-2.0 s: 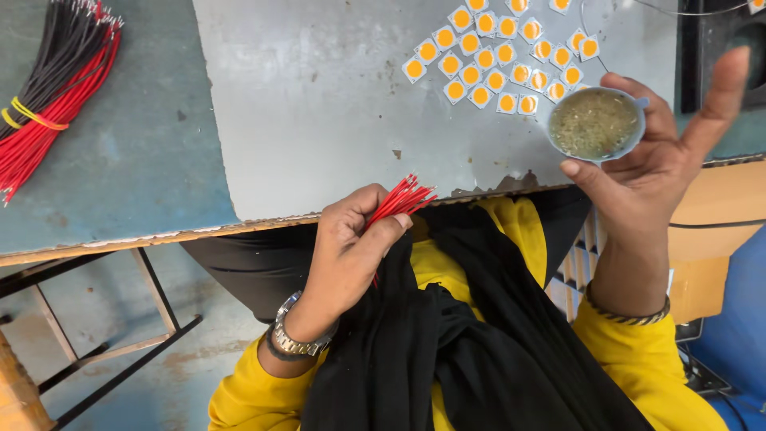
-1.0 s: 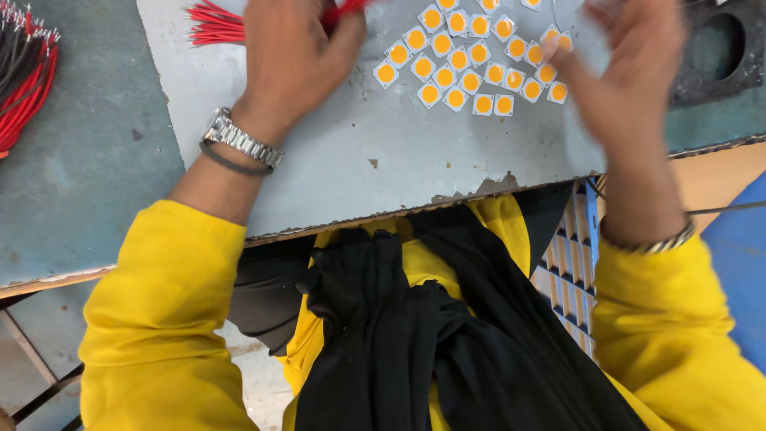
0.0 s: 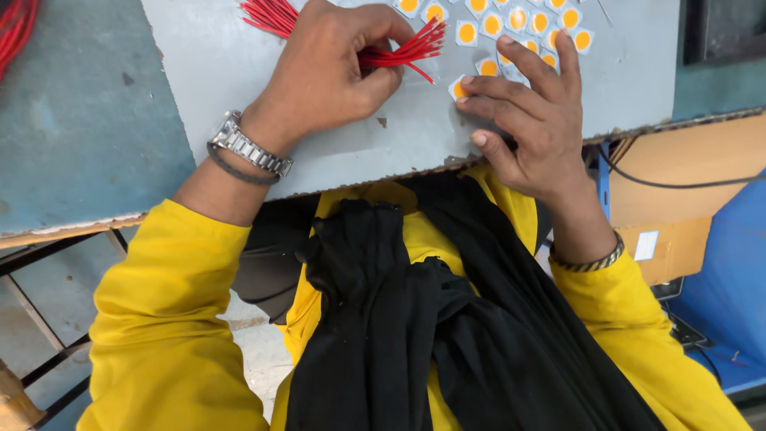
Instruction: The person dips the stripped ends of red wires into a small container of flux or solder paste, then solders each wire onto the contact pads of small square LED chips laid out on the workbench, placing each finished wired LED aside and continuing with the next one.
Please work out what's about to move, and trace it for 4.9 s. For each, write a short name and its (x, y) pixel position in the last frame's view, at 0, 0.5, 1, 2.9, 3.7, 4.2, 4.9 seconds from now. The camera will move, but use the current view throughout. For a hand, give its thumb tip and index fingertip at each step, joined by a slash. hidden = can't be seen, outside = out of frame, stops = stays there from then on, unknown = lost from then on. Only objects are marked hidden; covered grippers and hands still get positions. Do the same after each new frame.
bundle of red wires: (341, 42) (431, 69) (399, 98) (463, 57) (471, 60) stops
blue-handled soldering iron: hidden hidden hidden outside (705, 71) (706, 64) outside
square LED chip with yellow centre: (461, 89) (473, 106) (474, 131) (548, 63) stops
left hand: (386, 67)/(399, 41) (437, 99)/(428, 80) (440, 136)/(448, 119) (504, 80)/(498, 70) (507, 81)/(503, 73) (514, 81)/(502, 77) (515, 83)/(514, 72)
right hand: (472, 127)/(470, 106) (490, 134)/(506, 120) (493, 137)/(499, 120) outside (692, 54)/(719, 55) (687, 44)/(688, 46) outside

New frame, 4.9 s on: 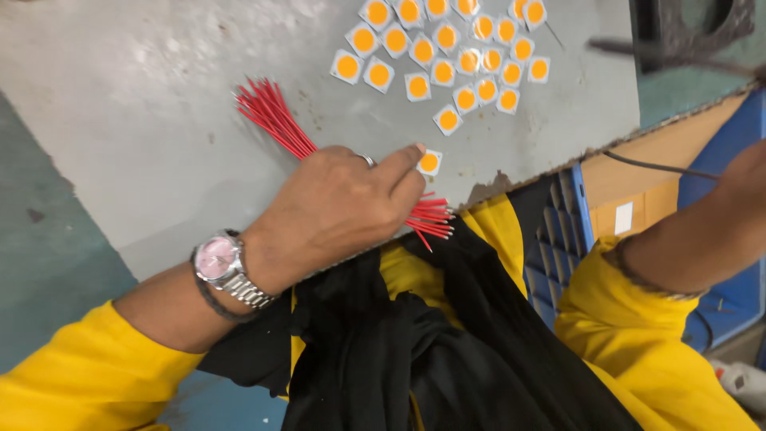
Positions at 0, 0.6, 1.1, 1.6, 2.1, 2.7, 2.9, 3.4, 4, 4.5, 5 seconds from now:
bundle of red wires: (341, 174) (341, 178) (336, 174) (321, 162) (244, 115) (300, 155) (302, 164) (328, 171) (343, 175) (346, 175) (353, 177)
blue-handled soldering iron: (736, 69) hidden hidden hidden (613, 111) (471, 110) (474, 115) (498, 118) (625, 195) (623, 199) (640, 195)
square LED chip with yellow centre: (429, 162) (429, 162) (429, 162) (430, 135) (351, 70) outside stops
square LED chip with yellow centre: (448, 120) (448, 120) (448, 120) (448, 120) (448, 120) (430, 154) (433, 162) (459, 147) stops
left hand: (394, 193)/(389, 183) (396, 195)/(389, 190) (396, 189)/(390, 182) (367, 176)/(375, 159) (327, 129)/(322, 97) (366, 193)/(370, 168) (379, 202)/(385, 179) (393, 193)/(396, 176) (410, 190)/(398, 185) (425, 192)/(401, 188) (429, 190)/(409, 188)
right hand: (754, 88)/(733, 89) (736, 85)/(721, 86) (742, 67)/(726, 66) (753, 51)/(737, 45) (595, 141)/(619, 97) (437, 171)/(461, 140) (439, 177)/(462, 141) (473, 167)/(495, 133) (667, 183)/(670, 169) (632, 188)/(619, 181) (653, 185)/(640, 172)

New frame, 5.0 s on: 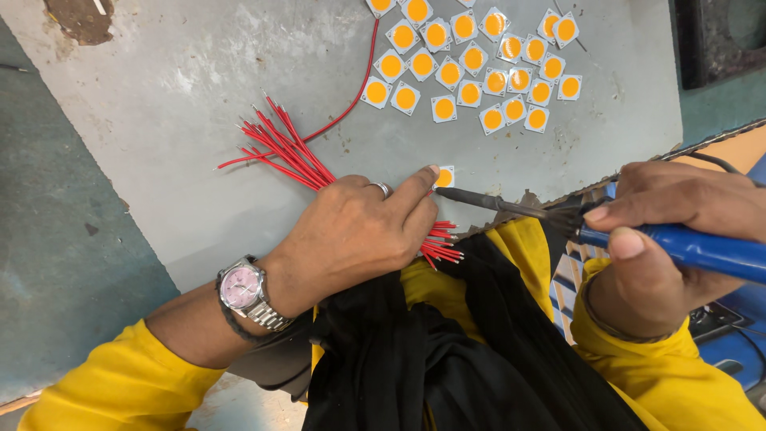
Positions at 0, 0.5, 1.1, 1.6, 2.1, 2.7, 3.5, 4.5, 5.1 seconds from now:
bundle of red wires: (347, 201) (349, 204) (352, 203) (354, 201) (212, 124) (225, 129) (314, 190) (328, 185) (323, 186)
blue-handled soldering iron: (610, 232) (616, 234) (616, 230) (635, 228) (555, 94) (500, 157) (490, 137) (486, 136) (494, 145)
square LED chip with yellow centre: (443, 177) (443, 177) (443, 177) (443, 177) (316, 54) outside stops
square LED chip with yellow centre: (376, 92) (376, 92) (376, 92) (376, 92) (376, 92) (454, 190) (444, 178) (439, 174) (435, 172)
left hand: (418, 215)/(399, 213) (422, 216)/(415, 203) (417, 215)/(411, 210) (418, 217)/(415, 207) (298, 118)/(281, 91) (314, 125)/(308, 103) (396, 236)/(385, 212) (381, 226)/(394, 209) (391, 214)/(392, 200)
right hand: (618, 225)/(613, 209) (624, 227)/(617, 212) (624, 223)/(617, 207) (661, 218)/(650, 206) (528, 149)/(543, 102) (466, 201)/(484, 170) (447, 192)/(472, 157) (445, 187)/(477, 151) (456, 187)/(483, 157)

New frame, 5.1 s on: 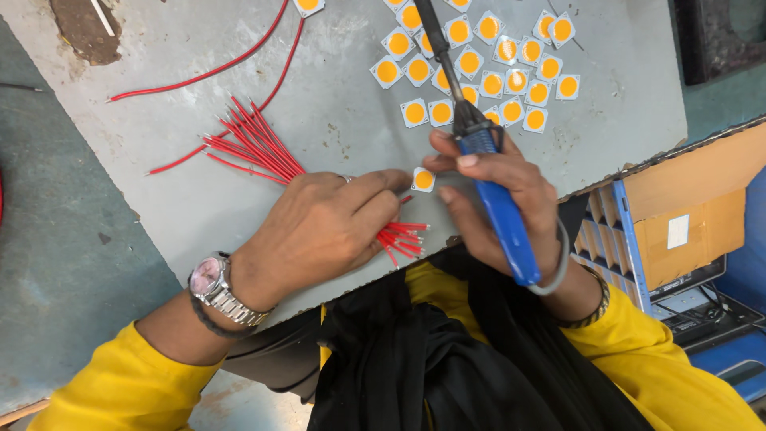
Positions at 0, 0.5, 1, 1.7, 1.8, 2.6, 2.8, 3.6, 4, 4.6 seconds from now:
bundle of red wires: (317, 192) (317, 179) (321, 182) (329, 188) (327, 189) (292, 165) (245, 133) (279, 166) (298, 166) (303, 169)
blue-handled soldering iron: (480, 148) (623, 195) (584, 213) (591, 223) (590, 222) (599, 126) (474, 81) (451, 100) (463, 109) (454, 130)
square LED chip with yellow centre: (423, 180) (423, 180) (423, 180) (423, 180) (423, 180) (398, 137) (346, 49) (393, 145) (406, 166) (406, 135)
square LED chip with yellow centre: (414, 113) (414, 113) (414, 113) (414, 113) (414, 113) (414, 113) (414, 113) (415, 160) (434, 158) (417, 166)
left hand: (384, 217)/(384, 204) (386, 197)/(384, 189) (387, 204)/(386, 193) (399, 211)/(390, 203) (398, 211)/(389, 203) (362, 177)/(365, 155) (333, 130)/(327, 100) (372, 197)/(369, 174) (372, 204)/(372, 181) (381, 191)/(375, 179)
right hand: (446, 190)/(469, 160) (667, 194)/(660, 173) (586, 199)/(604, 186) (597, 211)/(599, 199) (590, 207)/(594, 198) (599, 155)/(631, 104) (464, 133)/(459, 103) (422, 164)/(430, 124) (431, 169)/(444, 132) (431, 173)/(443, 149)

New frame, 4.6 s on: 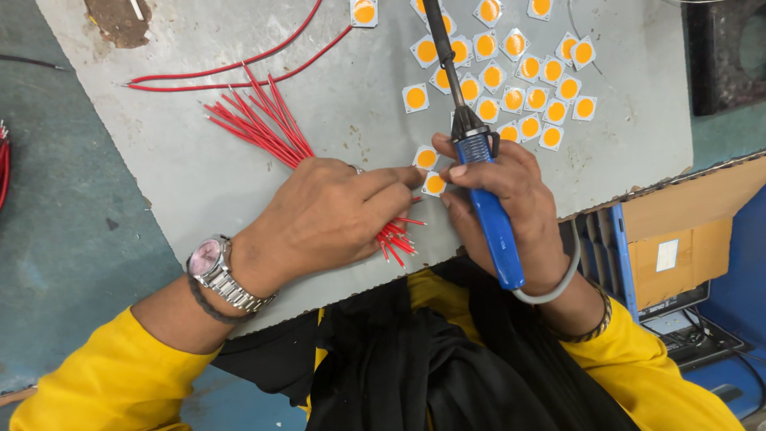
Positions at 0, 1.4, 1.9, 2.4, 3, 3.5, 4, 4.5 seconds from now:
bundle of red wires: (321, 180) (335, 176) (338, 182) (338, 185) (290, 151) (230, 114) (302, 164) (318, 166)
blue-handled soldering iron: (476, 153) (600, 224) (602, 226) (619, 228) (559, 96) (489, 122) (474, 122) (478, 126)
square LED chip with yellow centre: (426, 158) (426, 158) (426, 158) (426, 158) (398, 119) (361, 54) (399, 72) (399, 72)
square LED chip with yellow centre: (434, 184) (443, 178) (443, 178) (443, 178) (409, 149) (366, 81) (393, 95) (393, 95)
square LED chip with yellow centre: (465, 127) (465, 127) (465, 127) (465, 127) (465, 127) (445, 167) (436, 169) (436, 168)
left hand: (397, 207)/(392, 195) (408, 207)/(395, 201) (405, 215)/(391, 216) (401, 213)/(398, 208) (372, 177)/(373, 162) (321, 120)/(336, 87) (377, 198)/(396, 178) (401, 202)/(398, 189)
right hand: (448, 192)/(466, 173) (634, 224)/(625, 210) (638, 228)/(631, 212) (655, 226)/(645, 214) (533, 151)/(548, 109) (461, 182)/(476, 148) (446, 184)/(461, 147) (448, 180)/(467, 144)

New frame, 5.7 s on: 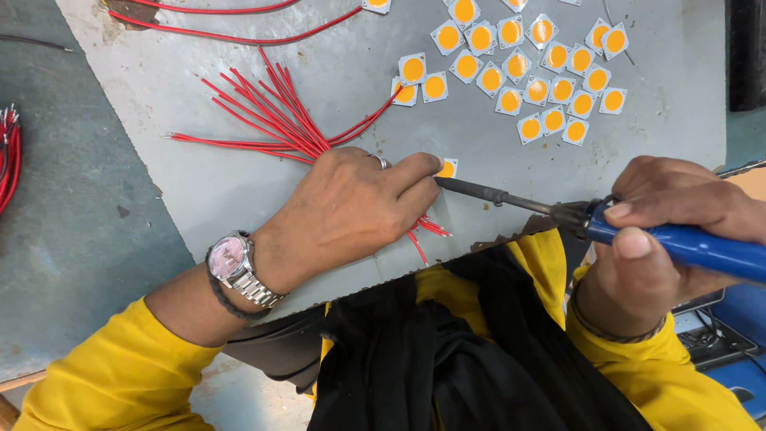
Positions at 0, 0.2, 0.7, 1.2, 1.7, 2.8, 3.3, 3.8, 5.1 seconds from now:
bundle of red wires: (333, 165) (332, 166) (335, 168) (334, 171) (335, 169) (265, 137) (309, 162) (316, 161) (320, 162)
blue-handled soldering iron: (610, 227) (606, 229) (614, 238) (614, 232) (632, 241) (504, 107) (487, 122) (485, 126) (631, 216)
square LED chip with yellow centre: (446, 169) (446, 169) (446, 169) (446, 169) (446, 169) (397, 72) (420, 134) (423, 129) (423, 129)
square LED chip with yellow centre: (434, 86) (434, 86) (434, 86) (434, 86) (434, 86) (430, 138) (427, 157) stops
left hand: (403, 194)/(406, 187) (401, 195)/(402, 191) (406, 198)/(400, 197) (408, 198)/(402, 200) (412, 202)/(411, 200) (361, 138)/(365, 112) (386, 198)/(399, 171) (388, 196)/(395, 173) (394, 182)/(397, 173)
right hand: (626, 221)/(642, 210) (615, 227)/(628, 218) (625, 234)/(641, 223) (623, 233)/(634, 220) (651, 243)/(660, 230) (491, 169)/(486, 133) (457, 173)/(468, 142) (438, 174)/(464, 142) (684, 226)/(665, 215)

